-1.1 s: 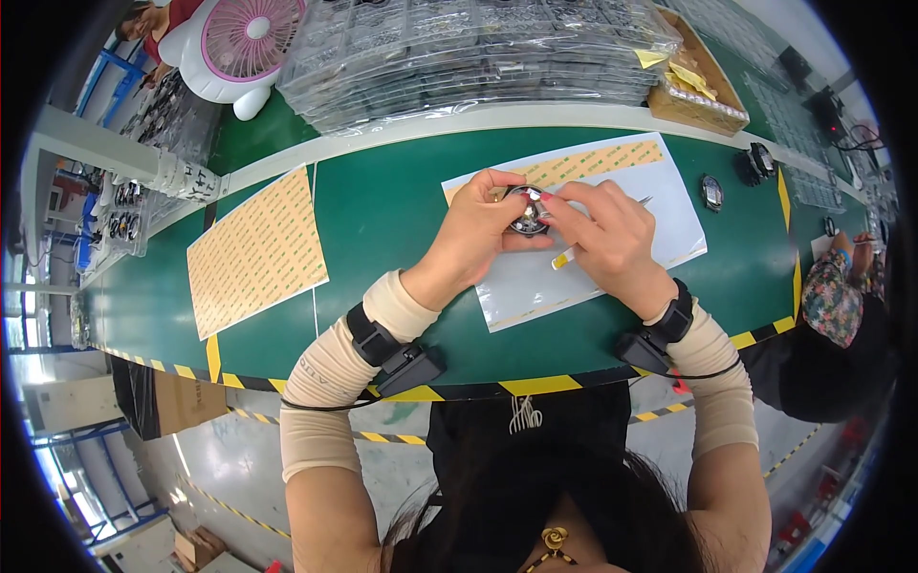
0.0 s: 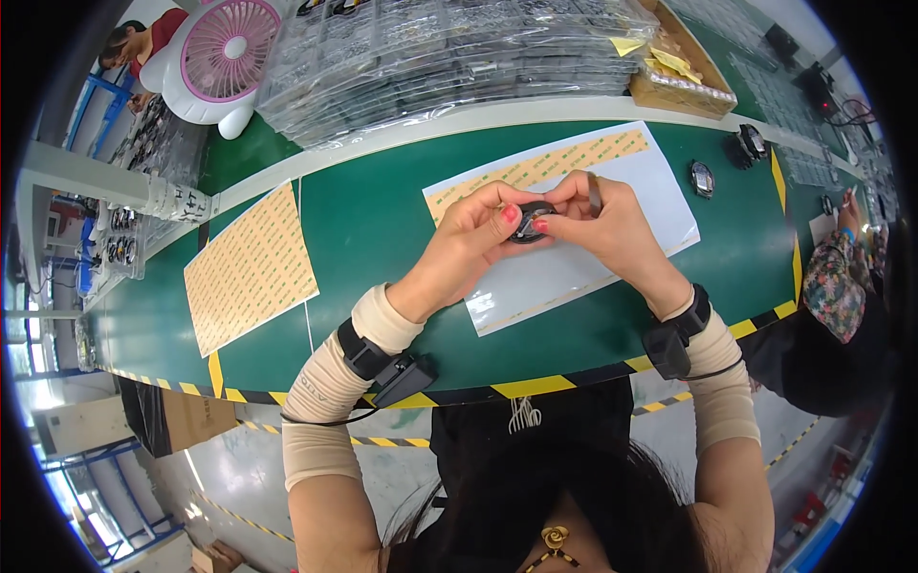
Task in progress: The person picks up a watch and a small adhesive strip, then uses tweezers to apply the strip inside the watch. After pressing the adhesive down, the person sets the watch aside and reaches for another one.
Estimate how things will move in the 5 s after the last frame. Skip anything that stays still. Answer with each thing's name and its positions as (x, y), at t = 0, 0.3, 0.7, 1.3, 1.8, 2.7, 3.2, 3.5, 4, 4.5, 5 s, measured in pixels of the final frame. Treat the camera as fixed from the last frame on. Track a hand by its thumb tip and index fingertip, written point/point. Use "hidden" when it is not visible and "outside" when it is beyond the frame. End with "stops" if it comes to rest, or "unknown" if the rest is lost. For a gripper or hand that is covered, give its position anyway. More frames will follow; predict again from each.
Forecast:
round black watch body: (531, 221) (516, 209) (520, 201) (707, 175) stops
round black watch body: hidden hidden hidden hidden hidden outside (511, 179) (503, 208) (495, 204) (504, 208) (506, 207)
metal tweezers with yellow end: (594, 196) (545, 187) (548, 202) (564, 191) (574, 185) (586, 190) (615, 161) (582, 196) (592, 217) (587, 217) (615, 152)
small tan adhesive piece: hidden hidden hidden hidden hidden (513, 200) (542, 152) (506, 205) (511, 208) (516, 211) (550, 137)
left hand: (513, 204)/(539, 204) (507, 197)/(530, 192) (499, 187)/(526, 181) (487, 197)/(500, 190) (444, 248)/(475, 217) outside (505, 167)/(520, 165) (490, 190)/(522, 182) (494, 201)/(506, 177) (492, 187)/(517, 174) (489, 182)/(524, 181)
right hand: (542, 217)/(549, 208) (530, 215)/(540, 199) (523, 217)/(544, 193) (708, 170)/(719, 172) (574, 171)/(562, 176) (598, 168)/(580, 167) (632, 150)/(613, 145) (585, 183)/(573, 178) (582, 220)/(574, 206) (572, 220)/(562, 210) (630, 151)/(610, 139)

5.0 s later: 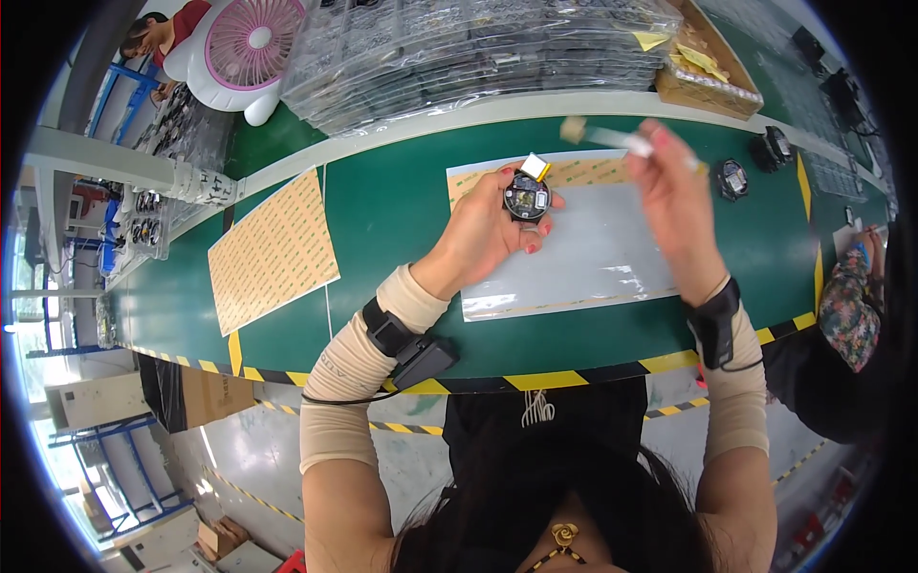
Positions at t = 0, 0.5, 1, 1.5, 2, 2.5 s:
round black watch body: (526, 198) (525, 200) (537, 209) (532, 199) (532, 190) (551, 206)
metal tweezers with yellow end: (638, 146) (735, 60) (676, 123) (567, 231) (564, 249) (605, 187)
left hand: (510, 172)/(546, 173) (511, 173)/(546, 175) (524, 181)/(556, 182) (524, 184)/(533, 173) (526, 183)/(527, 166) (537, 196)/(552, 163)
right hand: (652, 145)/(633, 133) (754, 55)/(734, 48) (587, 177)/(570, 150) (578, 208)/(566, 190) (560, 214)/(551, 199) (566, 213)/(558, 183)

